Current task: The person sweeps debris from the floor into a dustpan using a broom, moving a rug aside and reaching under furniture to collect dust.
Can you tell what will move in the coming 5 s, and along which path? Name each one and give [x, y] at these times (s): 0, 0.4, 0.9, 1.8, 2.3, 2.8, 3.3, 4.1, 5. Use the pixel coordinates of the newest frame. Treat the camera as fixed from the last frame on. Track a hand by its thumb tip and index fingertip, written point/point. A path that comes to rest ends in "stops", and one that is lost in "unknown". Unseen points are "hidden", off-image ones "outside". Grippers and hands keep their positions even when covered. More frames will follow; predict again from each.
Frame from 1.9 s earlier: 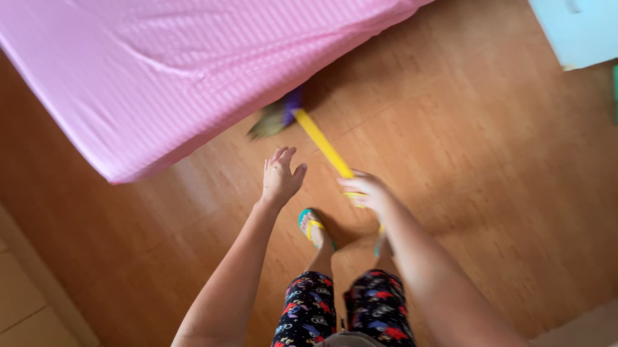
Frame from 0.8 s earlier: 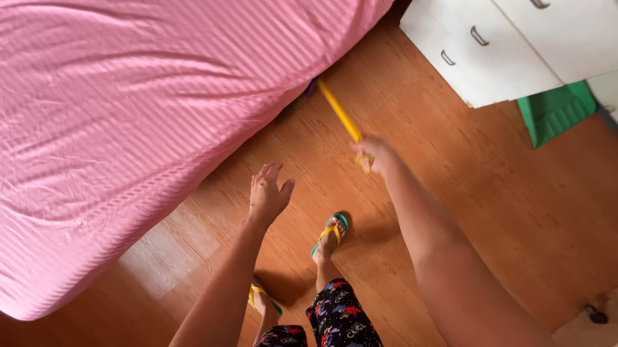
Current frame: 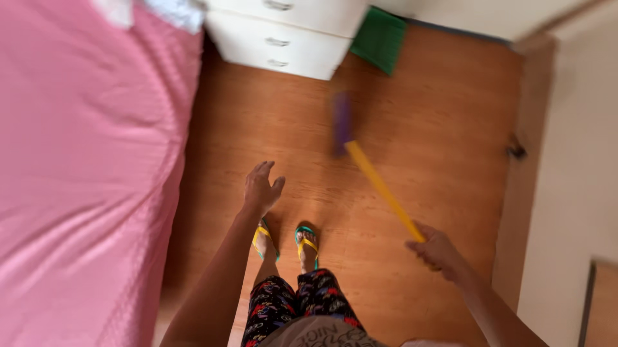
broom with yellow handle and purple head: [357, 154] [409, 167] [554, 218] [557, 121] outside [479, 54] [467, 26] [481, 64] [536, 49]
green dustpan with long black handle: [378, 40] [378, 40] [378, 40] [378, 40] [423, 69] [402, 78] [398, 101] [390, 108] [374, 105]
left hand: [282, 178]/[271, 162] [317, 144]/[311, 124] [441, 97]/[443, 76] [493, 33]/outside [426, 31]/[423, 26] [408, 83]/[400, 85] [415, 109]/[408, 114] [401, 121]/[393, 123] [371, 109]/[361, 108]
right hand: [408, 246]/[412, 224] [432, 218]/[434, 209] [532, 317]/[536, 315] [572, 190]/[574, 196] outside [504, 97]/[500, 96] [516, 60]/[508, 51] [566, 96]/[555, 79] [608, 102]/[595, 96]

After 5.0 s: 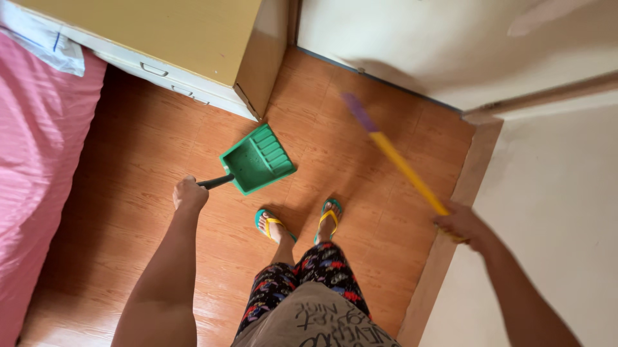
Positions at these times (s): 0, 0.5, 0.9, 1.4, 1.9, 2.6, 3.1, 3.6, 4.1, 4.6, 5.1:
broom with yellow handle and purple head: [382, 144] [321, 153] [402, 86] [324, 131] [395, 158] [258, 150] [265, 204] [266, 191] [206, 149] [294, 295] [234, 240]
green dustpan with long black handle: [256, 160] [273, 147] [262, 167] [249, 154] [241, 152] [240, 184] [235, 234] [249, 242] [283, 266] [330, 298] [362, 306]
left hand: [203, 187]/[196, 184] [222, 174]/[218, 169] [204, 200]/[200, 194] [209, 177]/[206, 176] [197, 163]/[195, 161] [203, 222]/[200, 220] [224, 268]/[220, 272] [247, 287]/[245, 290] [317, 329]/[313, 331] outside outside
right hand: [435, 220]/[433, 205] [383, 201]/[383, 198] [440, 126]/[445, 124] [348, 179]/[348, 172] [408, 214]/[414, 211] [340, 187]/[332, 160] [326, 205]/[317, 194] [315, 191]/[307, 185] [239, 144]/[238, 139] [312, 244]/[301, 249] [261, 209]/[255, 205]

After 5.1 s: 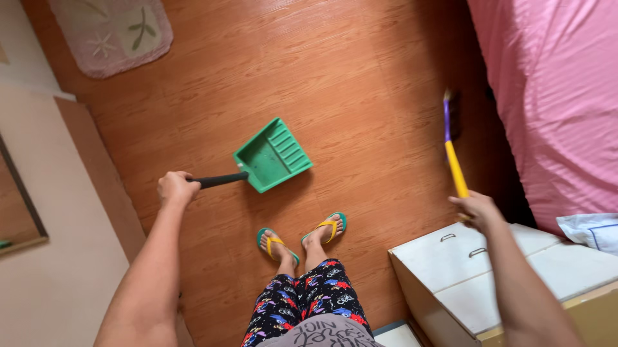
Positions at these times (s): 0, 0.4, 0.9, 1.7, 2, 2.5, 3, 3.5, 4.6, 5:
broom with yellow handle and purple head: [451, 152] [254, 184] [358, 206] [381, 110] [268, 79] [75, 199] [121, 258] [106, 198] [143, 305] outside
green dustpan with long black handle: [271, 156] [222, 177] [203, 180] [165, 220] [143, 256] [125, 338] outside outside outside [228, 340]
left hand: [194, 184]/[191, 176] [163, 205]/[161, 201] [128, 212]/[126, 201] [123, 303]/[118, 300] [133, 344]/outside outside outside outside outside outside
right hand: [449, 199]/[453, 196] [303, 245]/[303, 230] [368, 251]/[376, 254] [399, 127]/[404, 131] [279, 100]/[285, 98] [155, 176]/[152, 161] [160, 249]/[157, 237] [172, 190]/[163, 169] [194, 304]/[196, 291] outside

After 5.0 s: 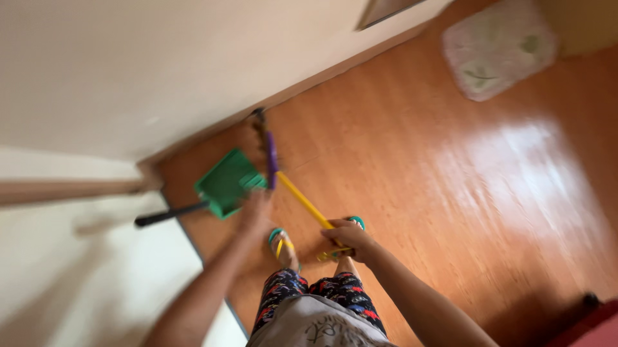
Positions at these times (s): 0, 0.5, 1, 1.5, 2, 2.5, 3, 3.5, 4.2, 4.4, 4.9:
broom with yellow handle and purple head: [284, 179] [387, 154] [511, 140] [587, 112] outside outside outside outside outside outside outside
small pink floral rug: [500, 48] [500, 48] [500, 48] [500, 48] [500, 48] [500, 48] [504, 73] [510, 61] [493, 63] [486, 68] [528, 76]
left hand: [271, 215]/[269, 195] [414, 161]/[411, 164] [529, 146]/[521, 146] [607, 125]/[602, 123] [615, 108]/outside [485, 94]/[472, 102] [480, 105]/[475, 111] [483, 76]/[486, 78] [479, 75]/[471, 83] [473, 77]/[466, 84] [515, 80]/[509, 74]
right hand: [323, 231]/[322, 226] [499, 181]/[508, 175] [543, 181]/[553, 172] outside outside outside outside outside outside outside outside

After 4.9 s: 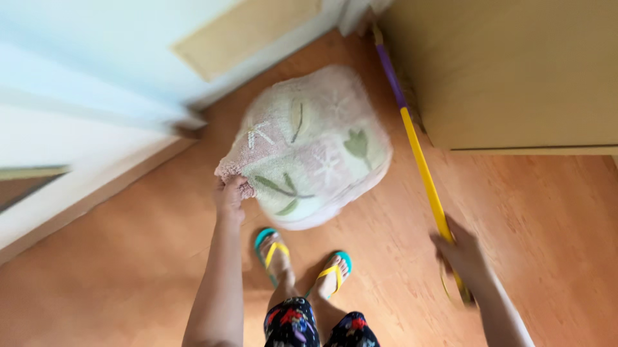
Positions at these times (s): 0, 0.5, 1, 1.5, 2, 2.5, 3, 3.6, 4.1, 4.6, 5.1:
broom with yellow handle and purple head: [410, 130] [284, 194] [390, 221] [245, 264] [407, 191] [487, 96] [429, 103] [284, 129] [229, 200] [168, 233] [223, 264]
small pink floral rug: [307, 147] [118, 227] outside [10, 244] [194, 203] [325, 113] [316, 113] stops
left hand: [243, 179]/[234, 168] [53, 226]/[41, 209] outside outside [105, 183]/[70, 147] [276, 118]/[268, 92] [264, 181]/[219, 163] [197, 210]/[154, 192] [98, 225]/[65, 198] [53, 246]/[25, 216] [36, 297]/outside
right hand: [431, 235]/[436, 222] [392, 288]/[382, 255] [389, 283]/[394, 273] outside/[345, 310] [426, 280]/[429, 275] [536, 238]/[527, 214] [460, 191]/[464, 186] [391, 213]/[385, 195] [257, 249]/[266, 251] [283, 318]/[292, 295] [253, 332]/[267, 330]

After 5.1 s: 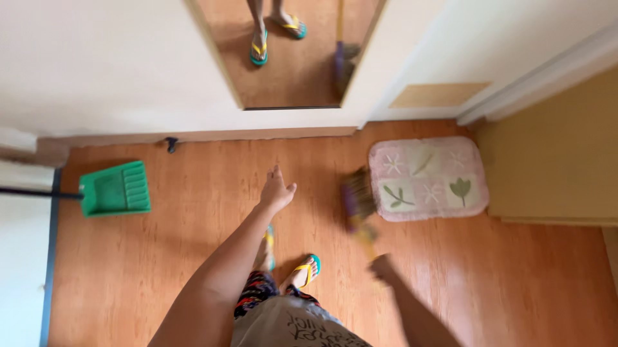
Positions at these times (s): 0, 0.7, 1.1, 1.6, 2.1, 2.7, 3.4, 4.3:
broom with yellow handle and purple head: [359, 226] [342, 187] [180, 180] [275, 169] [162, 204] [237, 190] [53, 269] [85, 303]
green dustpan with long black handle: [114, 190] [114, 190] [114, 190] [114, 190] [145, 189] [153, 186] [88, 325] [105, 314]
left hand: [294, 185]/[275, 166] [171, 196]/[162, 191] [98, 186]/[82, 178] outside [16, 192]/outside [24, 218]/[25, 212] outside outside
right hand: [359, 272]/[366, 276] [339, 216]/[348, 221] [215, 215]/[222, 217] [301, 207]/[309, 211] [190, 239]/[199, 238] [253, 214]/[262, 221] [122, 245]/[127, 239] [161, 280]/[163, 270]

